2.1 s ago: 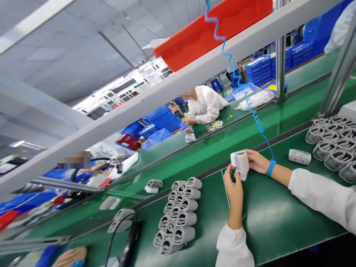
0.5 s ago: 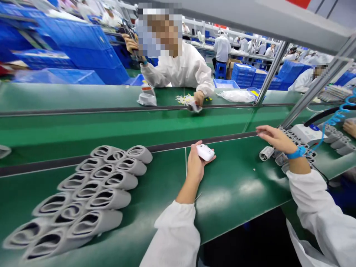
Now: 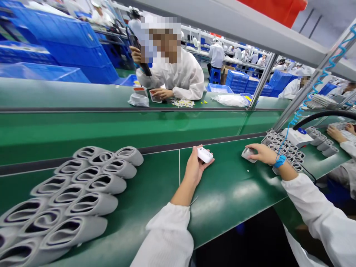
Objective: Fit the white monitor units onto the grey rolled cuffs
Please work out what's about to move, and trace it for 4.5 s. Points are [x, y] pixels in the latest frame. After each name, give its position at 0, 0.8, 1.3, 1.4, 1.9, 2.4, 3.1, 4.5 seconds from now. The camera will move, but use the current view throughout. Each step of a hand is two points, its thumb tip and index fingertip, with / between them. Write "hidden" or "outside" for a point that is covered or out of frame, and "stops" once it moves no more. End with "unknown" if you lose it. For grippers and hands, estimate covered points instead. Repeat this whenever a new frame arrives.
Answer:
white monitor unit: [205, 155] [205, 158] [208, 157] [205, 156] [206, 158] [206, 157] [214, 159] [212, 159]
grey rolled cuff: [249, 154] [221, 155] [222, 154] [222, 153] [217, 160] [218, 161] [220, 162] [218, 157]
left hand: [195, 145]/[202, 146] [216, 158]/[209, 151] [222, 164]/[211, 148] [218, 159]/[205, 146] [199, 151]/[206, 147] [203, 153]/[208, 149] [213, 162]/[218, 151] [216, 160]/[216, 154]
right hand: [247, 158]/[244, 149] [219, 165]/[221, 154] [221, 155]/[218, 149] [223, 153]/[217, 151] [221, 161]/[215, 155] [221, 161]/[214, 154] [220, 162]/[216, 157] [219, 168]/[214, 159]

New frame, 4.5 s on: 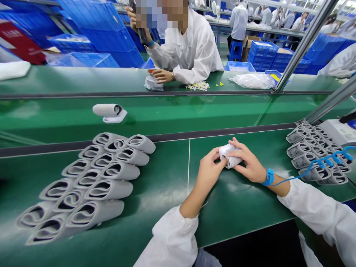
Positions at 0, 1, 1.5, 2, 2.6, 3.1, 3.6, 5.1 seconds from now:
white monitor unit: [224, 156] [292, 165] [291, 164] [286, 166] [277, 162] [271, 127] [231, 96] [211, 95]
grey rolled cuff: [231, 155] [339, 161] [308, 161] [302, 162] [353, 159] hidden [238, 90] [155, 90]
grey rolled cuff: [141, 144] [141, 144] [141, 144] [141, 144] [141, 144] [141, 144] [141, 144] [190, 146]
grey rolled cuff: [132, 156] [132, 156] [132, 156] [132, 156] [132, 156] [132, 156] [132, 156] [177, 154]
grey rolled cuff: [121, 171] [121, 171] [121, 171] [121, 171] [121, 171] [121, 171] [121, 171] [163, 162]
grey rolled cuff: [110, 190] [110, 190] [110, 190] [110, 190] [110, 190] [110, 190] [110, 190] [147, 172]
grey rolled cuff: [96, 213] [96, 213] [96, 213] [96, 213] [96, 213] [96, 213] [96, 213] [127, 184]
right hand: [232, 167]/[226, 157] [233, 157]/[224, 152] [232, 165]/[222, 154] [230, 166]/[221, 157] [233, 158]/[222, 148] [225, 134]/[225, 135] [227, 97]/[225, 95] [189, 155]/[182, 143]

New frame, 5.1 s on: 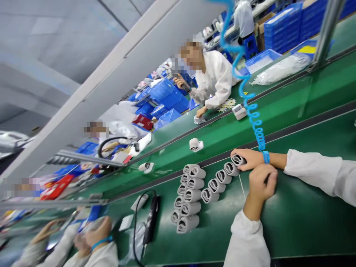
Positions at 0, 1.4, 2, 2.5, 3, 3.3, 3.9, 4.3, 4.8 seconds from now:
grey rolled cuff: [238, 159] [352, 148] [345, 146] stops
grey rolled cuff: [231, 169] [254, 166] [311, 177] outside outside stops
grey rolled cuff: [224, 177] [245, 169] [292, 175] [262, 164] [278, 167] [317, 189] [318, 185] [309, 194] [304, 202]
grey rolled cuff: [216, 186] hidden hidden [249, 166] [267, 170] [297, 187] [261, 167] [268, 164] [291, 173]
grey rolled cuff: [209, 196] [226, 179] [261, 166] [239, 171] hidden hidden hidden hidden [277, 176]
left hand: [276, 174]/[280, 176] [245, 165]/[243, 158] [298, 179]/[296, 168] [263, 164]/[258, 151] [269, 171]/[270, 162] [303, 189]/[306, 183] [263, 172]/[261, 154] [275, 172]/[268, 157] [285, 179]/[285, 170]
right hand: [239, 168]/[232, 159] [349, 157]/outside [304, 190]/[296, 169] [343, 187]/[342, 165] outside [308, 198]/[303, 176] [311, 195]/[307, 172] [307, 206]/[296, 183] [316, 187]/[307, 166]

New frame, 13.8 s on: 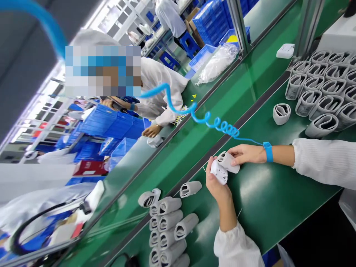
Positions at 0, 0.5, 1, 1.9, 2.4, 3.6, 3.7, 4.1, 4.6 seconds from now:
grey rolled cuff: [229, 162] [229, 163] [227, 161] [227, 163] [223, 169] [221, 161] [216, 161] [212, 134] [209, 104]
white monitor unit: [219, 172] [222, 172] [223, 169] [224, 164] [233, 168] [228, 163] [223, 162] [204, 130] [212, 107]
left hand: [205, 174]/[210, 157] [213, 174]/[212, 158] unknown
right hand: [230, 165]/[223, 161] [229, 167]/[224, 160] [228, 169]/[222, 158] [234, 172]/[217, 162] [227, 157]/[219, 155] [229, 155]/[224, 153] [227, 162]/[226, 159] [208, 127]/[207, 127] [212, 105]/[213, 98]

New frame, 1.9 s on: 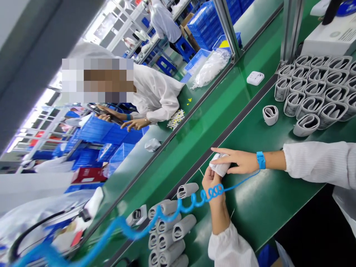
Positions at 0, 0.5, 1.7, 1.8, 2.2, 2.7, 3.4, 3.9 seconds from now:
grey rolled cuff: [221, 164] [218, 170] [216, 162] [210, 162] [207, 137] [203, 107] [167, 127] [129, 148]
white monitor unit: [217, 165] [225, 169] [223, 162] [218, 161] [200, 132] [207, 110] [171, 129] [133, 149]
white monitor unit: [255, 78] [255, 78] [255, 78] [255, 78] [255, 78] [255, 78] [180, 195] hidden
left hand: [221, 166]/[215, 159] [221, 167]/[215, 161] [217, 165]/[211, 155] [214, 164]/[204, 155] [210, 162]/[201, 155] [214, 161]/[207, 154] [200, 163]/[194, 157] [197, 167]/[198, 159]
right hand: [228, 173]/[211, 163] [220, 158]/[213, 157] [221, 156]/[218, 154] [220, 163]/[220, 160] [202, 130]/[201, 130] [206, 109]/[207, 102] [188, 166]/[198, 162] [192, 192]/[178, 197]

